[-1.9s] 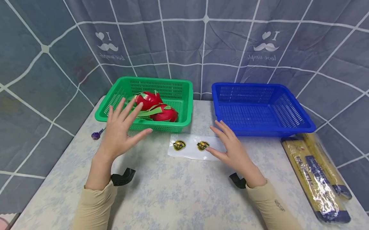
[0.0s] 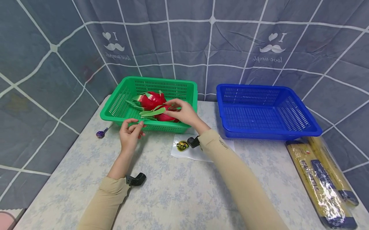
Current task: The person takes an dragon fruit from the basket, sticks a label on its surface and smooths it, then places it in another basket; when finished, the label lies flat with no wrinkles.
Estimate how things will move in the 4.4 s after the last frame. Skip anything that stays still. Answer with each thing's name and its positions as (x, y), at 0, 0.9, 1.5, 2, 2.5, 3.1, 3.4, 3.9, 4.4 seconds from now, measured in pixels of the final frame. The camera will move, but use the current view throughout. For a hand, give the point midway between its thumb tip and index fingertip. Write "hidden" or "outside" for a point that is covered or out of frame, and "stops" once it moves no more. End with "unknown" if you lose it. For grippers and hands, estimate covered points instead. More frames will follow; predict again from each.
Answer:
red dragon fruit with long green leaves: (167, 114) (166, 114) (167, 113) (174, 104) (206, 144) (212, 176) (209, 172) (202, 178) (204, 177)
left hand: (137, 122) (138, 122) (138, 121) (141, 122) (167, 132) (190, 150) (188, 156) (193, 168) (198, 172)
right hand: (162, 108) (157, 111) (162, 108) (174, 89) (201, 124) (204, 161) (209, 163) (207, 175) (213, 168)

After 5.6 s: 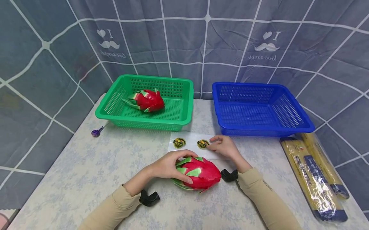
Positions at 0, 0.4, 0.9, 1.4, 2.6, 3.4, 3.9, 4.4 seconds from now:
red dragon fruit with long green leaves: (199, 173) (199, 173) (198, 167) stops
round black and gold label: (203, 144) (206, 145) (213, 154) (210, 162) (203, 166) stops
left hand: (193, 169) (193, 169) (192, 163) (191, 161) (196, 159) (201, 164) (196, 155) (193, 152)
right hand: (207, 145) (208, 144) (213, 151) (211, 159) (201, 157) (199, 158) (200, 156) (205, 153)

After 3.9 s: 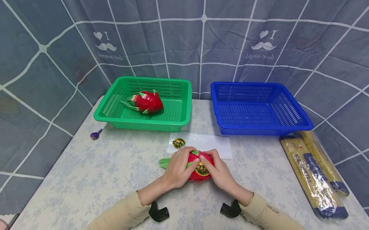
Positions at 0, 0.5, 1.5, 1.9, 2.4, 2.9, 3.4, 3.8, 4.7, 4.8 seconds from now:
red dragon fruit with long green leaves: (198, 166) (197, 166) (197, 166) (198, 166) (198, 167) (198, 167) (206, 174) (240, 144) (240, 111) (239, 111)
round black and gold label: (202, 168) (203, 168) (202, 168) (202, 167) (202, 167) (203, 170) (213, 177) (257, 147) (243, 114) (242, 115)
left hand: (195, 155) (192, 152) (196, 155) (196, 153) (200, 162) (202, 166) (207, 168) (194, 134) (219, 123) (219, 122)
right hand: (200, 157) (204, 154) (197, 162) (199, 158) (198, 154) (197, 157) (206, 165) (247, 133) (246, 104) (244, 105)

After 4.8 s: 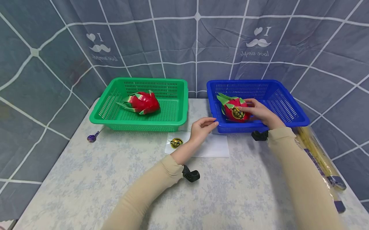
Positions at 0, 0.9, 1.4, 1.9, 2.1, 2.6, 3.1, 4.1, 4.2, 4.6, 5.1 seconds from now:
red dragon fruit with pale green tips: (144, 103) (144, 103) (144, 103) (144, 103) (144, 103) (142, 103) (143, 103) (147, 95) (151, 93) (191, 122) (204, 169)
left hand: (215, 121) (178, 100) (127, 79) (131, 91) (132, 95) (138, 104) (141, 111) (139, 89) (141, 88) (179, 130) (192, 165)
right hand: (240, 103) (233, 92) (192, 113) (183, 118) (182, 118) (182, 119) (182, 119) (186, 116) (186, 113) (199, 119) (212, 165)

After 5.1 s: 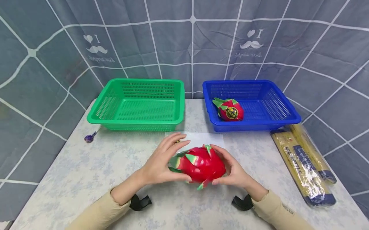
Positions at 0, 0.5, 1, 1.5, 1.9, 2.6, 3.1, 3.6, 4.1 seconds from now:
red dragon fruit with pale green tips: (201, 165) (199, 171) stops
round black and gold label: (173, 142) (173, 142) (173, 142) (173, 142) (173, 142) (173, 142) (173, 141) (188, 136) (207, 150)
left hand: (190, 161) (191, 172) (189, 173) (173, 153) (164, 145) (165, 147) (165, 148) (166, 146) (185, 161)
right hand: (209, 162) (209, 169) (208, 169) (213, 152) (198, 136) (180, 142) (179, 143) (191, 137) (211, 149)

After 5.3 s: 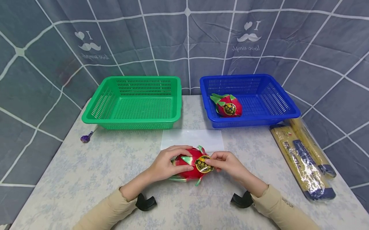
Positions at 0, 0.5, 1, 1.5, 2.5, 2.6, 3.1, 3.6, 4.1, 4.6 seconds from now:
round black and gold label: (204, 164) (204, 165) (203, 164) (202, 166) (197, 165) (197, 165) (200, 170) (200, 170) (200, 173) (197, 170)
left hand: (189, 164) (191, 165) (196, 162) (193, 157) (188, 152) (188, 152) (192, 157) (193, 155) (198, 168) (192, 165)
right hand: (206, 164) (205, 165) (202, 155) (197, 157) (200, 156) (200, 155) (198, 157) (201, 155) (200, 156) (197, 161)

